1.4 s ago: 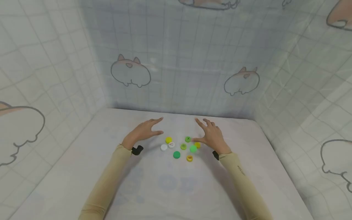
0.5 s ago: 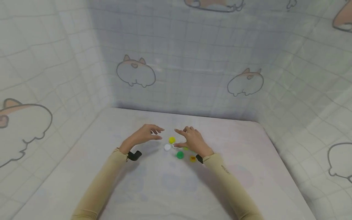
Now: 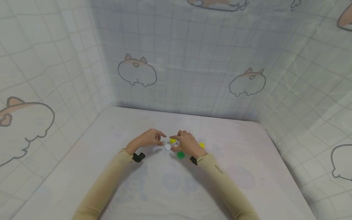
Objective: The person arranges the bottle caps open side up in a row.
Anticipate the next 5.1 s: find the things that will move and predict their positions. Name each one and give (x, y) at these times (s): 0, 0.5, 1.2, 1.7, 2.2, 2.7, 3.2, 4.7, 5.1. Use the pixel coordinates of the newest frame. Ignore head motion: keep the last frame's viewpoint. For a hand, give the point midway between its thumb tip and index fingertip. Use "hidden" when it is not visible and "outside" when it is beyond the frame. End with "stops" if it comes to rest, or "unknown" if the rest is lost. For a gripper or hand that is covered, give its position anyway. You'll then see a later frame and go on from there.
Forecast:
plain white bottle cap: (168, 147) (168, 146) (168, 145) (169, 142) (168, 141) (168, 140) (171, 139) (163, 162) (162, 170)
left hand: (160, 142) (163, 147) (163, 146) (164, 144) (162, 143) (163, 142) (164, 139) (156, 166) (154, 174)
right hand: (166, 145) (165, 147) (165, 146) (165, 144) (164, 142) (165, 142) (166, 138) (159, 165) (158, 172)

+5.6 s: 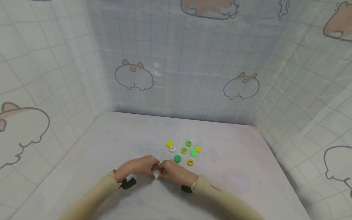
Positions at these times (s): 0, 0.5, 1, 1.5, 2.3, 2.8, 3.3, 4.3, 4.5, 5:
left hand: (149, 178) (148, 178) (149, 179) (156, 172) (165, 155) (164, 147) (161, 145) (163, 148) (163, 148) (164, 151)
right hand: (153, 176) (152, 178) (151, 179) (157, 172) (171, 154) (172, 147) (168, 145) (166, 149) stops

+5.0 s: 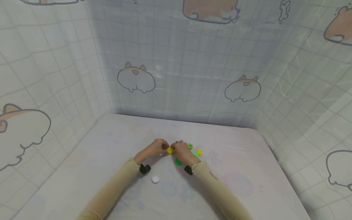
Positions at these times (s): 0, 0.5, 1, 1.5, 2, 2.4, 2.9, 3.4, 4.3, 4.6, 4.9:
yellow bottle cap: (170, 150) (170, 150) (171, 149) (172, 149) (172, 147) (173, 143) (174, 143) (170, 142) (171, 144) (171, 147) (170, 153)
left hand: (164, 152) (164, 152) (164, 151) (165, 151) (166, 149) (166, 144) (168, 144) (165, 145) (165, 148) (165, 151) (164, 156)
right hand: (165, 152) (166, 152) (166, 151) (167, 151) (168, 149) (169, 144) (169, 141) (166, 145) (167, 148) (167, 151) (166, 155)

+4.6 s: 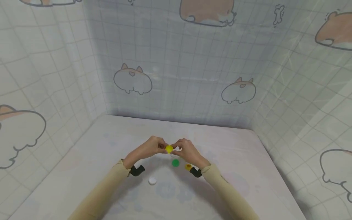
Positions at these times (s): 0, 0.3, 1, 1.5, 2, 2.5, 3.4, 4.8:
yellow bottle cap: (169, 149) (168, 154) (166, 165) (165, 173) (165, 175) stops
left hand: (163, 152) (162, 158) (159, 169) (159, 177) (159, 179) (158, 181) (157, 179) (169, 162)
right hand: (165, 152) (164, 157) (162, 169) (161, 177) (161, 179) (160, 180) (160, 178) (173, 164)

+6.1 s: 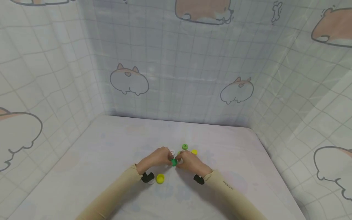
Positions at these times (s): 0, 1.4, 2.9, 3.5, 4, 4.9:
dark green bottle cap: (174, 163) (174, 159) (175, 147) (176, 146) (176, 147) (175, 152)
left hand: (167, 165) (168, 162) (170, 148) (171, 148) (170, 150) (169, 155)
right hand: (171, 166) (170, 161) (172, 148) (172, 146) (172, 150) (171, 155)

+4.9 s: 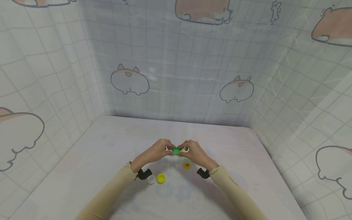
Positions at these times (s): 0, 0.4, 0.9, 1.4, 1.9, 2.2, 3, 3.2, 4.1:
dark green bottle cap: (176, 151) (175, 155) (172, 166) (171, 173) (170, 177) stops
left hand: (171, 154) (170, 159) (166, 170) (165, 177) (164, 180) (164, 181) (163, 181) (164, 182) (163, 163)
right hand: (172, 154) (171, 159) (168, 170) (167, 176) (166, 180) (166, 181) (166, 181) (166, 181) (176, 160)

